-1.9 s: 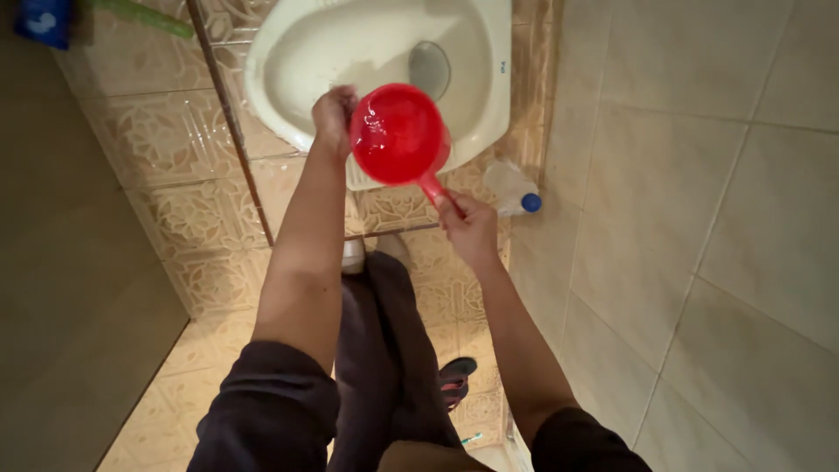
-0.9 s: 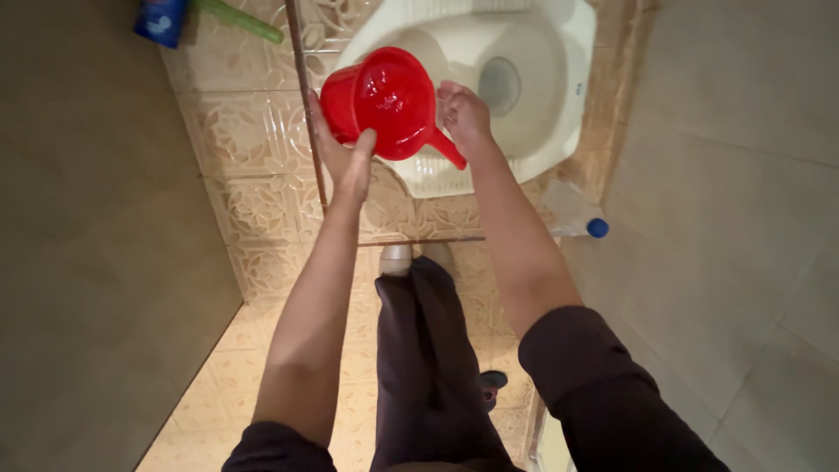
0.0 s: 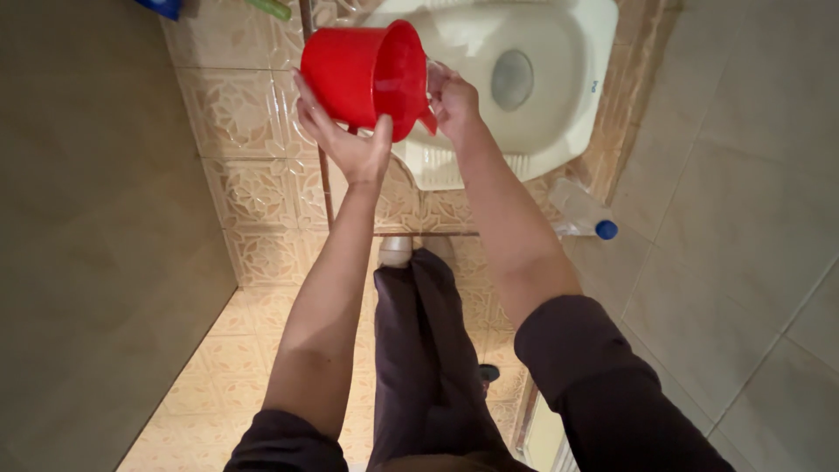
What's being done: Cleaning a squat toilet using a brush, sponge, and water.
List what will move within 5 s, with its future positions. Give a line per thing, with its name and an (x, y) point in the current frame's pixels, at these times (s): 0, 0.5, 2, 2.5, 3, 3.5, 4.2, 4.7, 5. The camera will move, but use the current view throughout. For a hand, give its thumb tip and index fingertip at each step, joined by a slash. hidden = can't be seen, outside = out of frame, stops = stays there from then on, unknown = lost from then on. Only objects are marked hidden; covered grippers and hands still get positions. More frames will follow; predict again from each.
red plastic water dipper: (367, 79) (370, 89) (173, 136) hidden hidden hidden hidden hidden hidden
left hand: (380, 116)/(291, 73) (400, 113)/(307, 75) (235, 157)/(145, 148) outside outside outside outside outside outside
right hand: (439, 69)/(426, 58) (428, 79)/(419, 62) (374, 90)/(372, 61) (72, 123)/(69, 49) unknown

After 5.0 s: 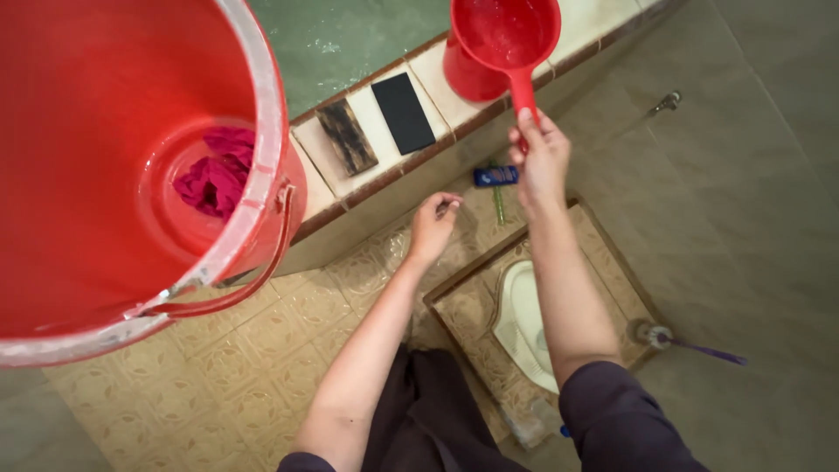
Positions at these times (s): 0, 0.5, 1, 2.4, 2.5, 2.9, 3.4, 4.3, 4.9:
red plastic water dipper: (502, 39) (485, 79) (485, 79) hidden hidden hidden hidden hidden hidden
black and grey sponge: (402, 113) (402, 113) (408, 109) (542, 409) (533, 420) (510, 438) (521, 420) (505, 368) (485, 361)
left hand: (456, 203)/(458, 201) (427, 208)/(427, 200) (422, 223)/(420, 215) (461, 357)/(461, 343) (452, 365)/(451, 353) (441, 371)/(441, 362) (481, 383)/(478, 370) (503, 362)/(496, 359) (483, 354)/(476, 354)
right hand: (526, 114)/(519, 107) (421, 149)/(441, 125) (390, 137)/(415, 120) (522, 409)/(527, 404) (512, 417)/(519, 413) (490, 432)/(497, 430) (503, 419)/(520, 416) (503, 423)/(517, 432) (517, 410)/(534, 422)

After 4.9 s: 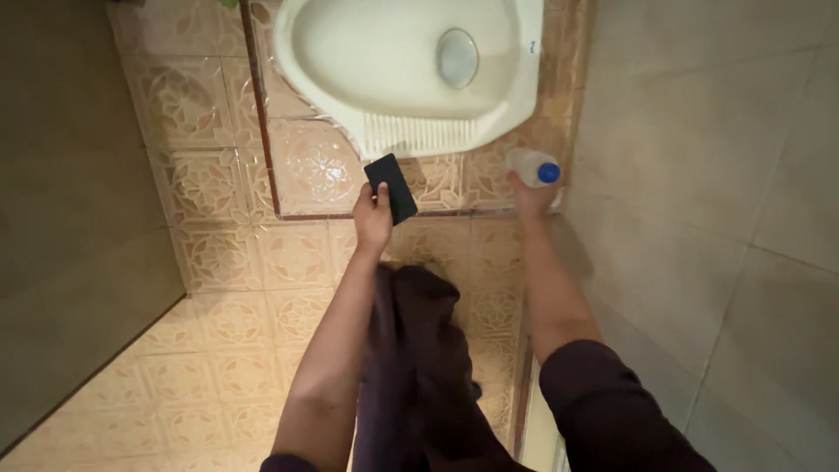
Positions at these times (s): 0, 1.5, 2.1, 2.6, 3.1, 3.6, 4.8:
black and grey sponge: (392, 189) (374, 183) (364, 161) (368, 160) (384, 165) (425, 178) (430, 163)
clear plastic bottle with blue cap: (531, 167) (456, 173) (469, 90) (461, 35) (562, 103) (564, 165) (556, 162)
left hand: (383, 183)/(383, 188) (365, 181)/(366, 184) (355, 160)/(355, 161) (360, 159)/(361, 160) (375, 165)/(377, 165) (415, 181)/(419, 176) (416, 175)/(407, 163)
right hand: (508, 171)/(540, 159) (483, 188)/(485, 148) (476, 104)/(494, 56) (453, 40)/(484, 30) (544, 113)/(568, 88) (536, 162)/(586, 154) (444, 158)/(431, 158)

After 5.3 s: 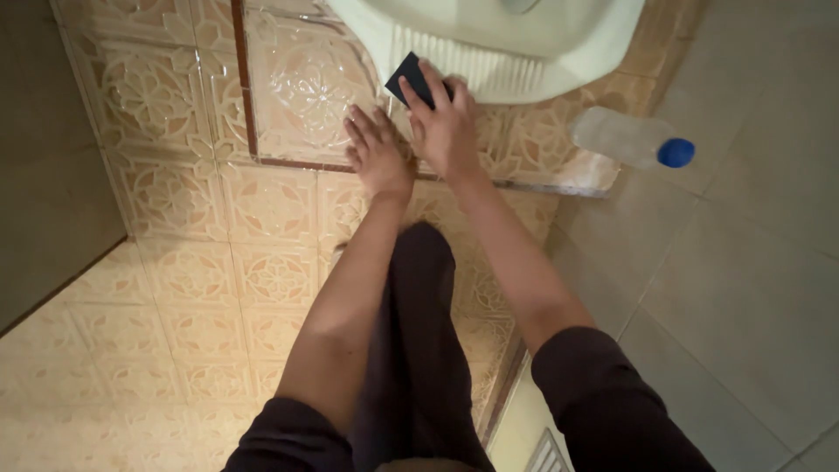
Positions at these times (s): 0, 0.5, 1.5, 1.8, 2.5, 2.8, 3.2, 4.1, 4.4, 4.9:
black and grey sponge: (414, 84) (415, 82) (413, 62) (412, 55) (474, 75) (422, 86) (410, 110) (404, 98) (403, 103) (408, 119)
left hand: (401, 141)/(373, 106) (408, 150)/(392, 117) (412, 152)/(380, 116) (416, 158)/(385, 115) (401, 154)/(378, 116) (412, 163)/(375, 116) (406, 144)/(377, 117) (403, 148)/(389, 120) stops
right hand: (413, 115)/(401, 81) (411, 114)/(400, 80) (405, 91)/(396, 60) (404, 85)/(396, 53) (461, 98)/(462, 69) (418, 117)/(406, 89) (409, 137)/(395, 109) (399, 126)/(390, 96) (398, 133)/(390, 101) (401, 145)/(394, 117)

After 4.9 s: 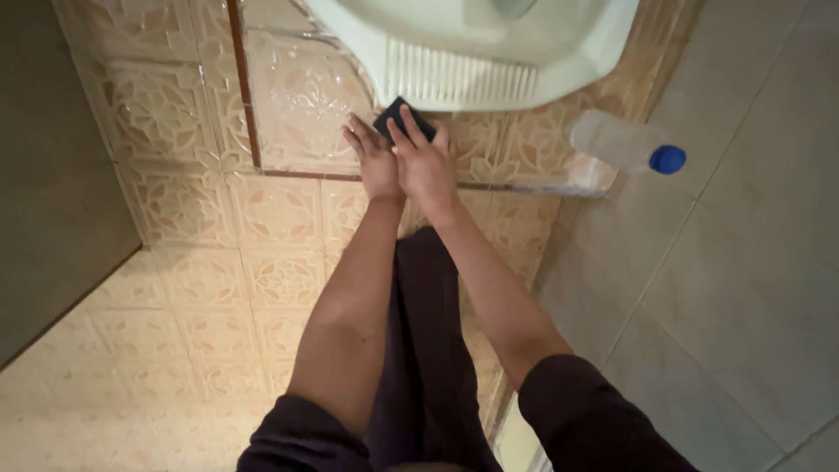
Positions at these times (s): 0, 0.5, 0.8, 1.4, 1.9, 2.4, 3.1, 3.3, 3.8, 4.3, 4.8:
black and grey sponge: (404, 125) (398, 106) (401, 99) (440, 106) (441, 119) (447, 107) (449, 121) (445, 104) (444, 111) (441, 107) (493, 89)
left hand: (396, 152)/(383, 119) (401, 145)/(380, 117) (399, 149)/(388, 118) (406, 162)/(372, 119) (403, 151)/(371, 114) (401, 156)/(379, 122) (406, 157)/(371, 114) (405, 166)/(380, 129) (403, 163)/(373, 123) (402, 164)/(371, 123) (388, 149)/(363, 107)
right hand: (398, 151)/(390, 123) (392, 134)/(384, 102) (394, 129)/(386, 96) (435, 135)/(431, 99) (435, 146)/(433, 113) (439, 135)/(439, 99) (444, 146)/(439, 112) (441, 128)/(438, 95) (440, 139)/(436, 104) (450, 136)/(451, 101) (487, 102)/(492, 79)

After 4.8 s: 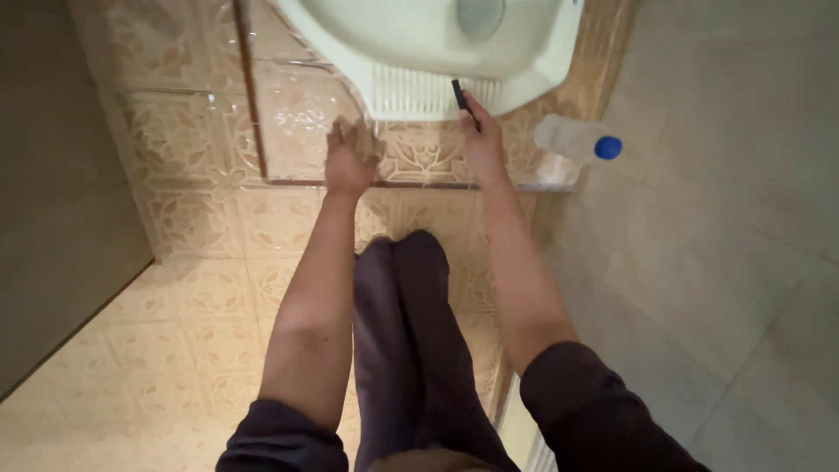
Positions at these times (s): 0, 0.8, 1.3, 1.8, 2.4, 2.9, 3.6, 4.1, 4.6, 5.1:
red plastic water dipper: hidden hidden hidden hidden hidden outside (40, 1) outside outside outside
black and grey sponge: (464, 102) (376, 41) (377, 37) (404, 39) (428, 68) (433, 63) (437, 47) (434, 28) (432, 32) (468, 61)
left hand: (377, 159)/(353, 123) (131, 97)/(78, 63) unknown
right hand: (460, 113)/(463, 94) (377, 57)/(374, 28) (368, 29)/outside (392, 24)/outside (426, 57)/(423, 30) (432, 65)/(433, 38) (437, 55)/(439, 30) (435, 37)/(437, 9) (434, 40)/(436, 12) (471, 59)/(474, 37)

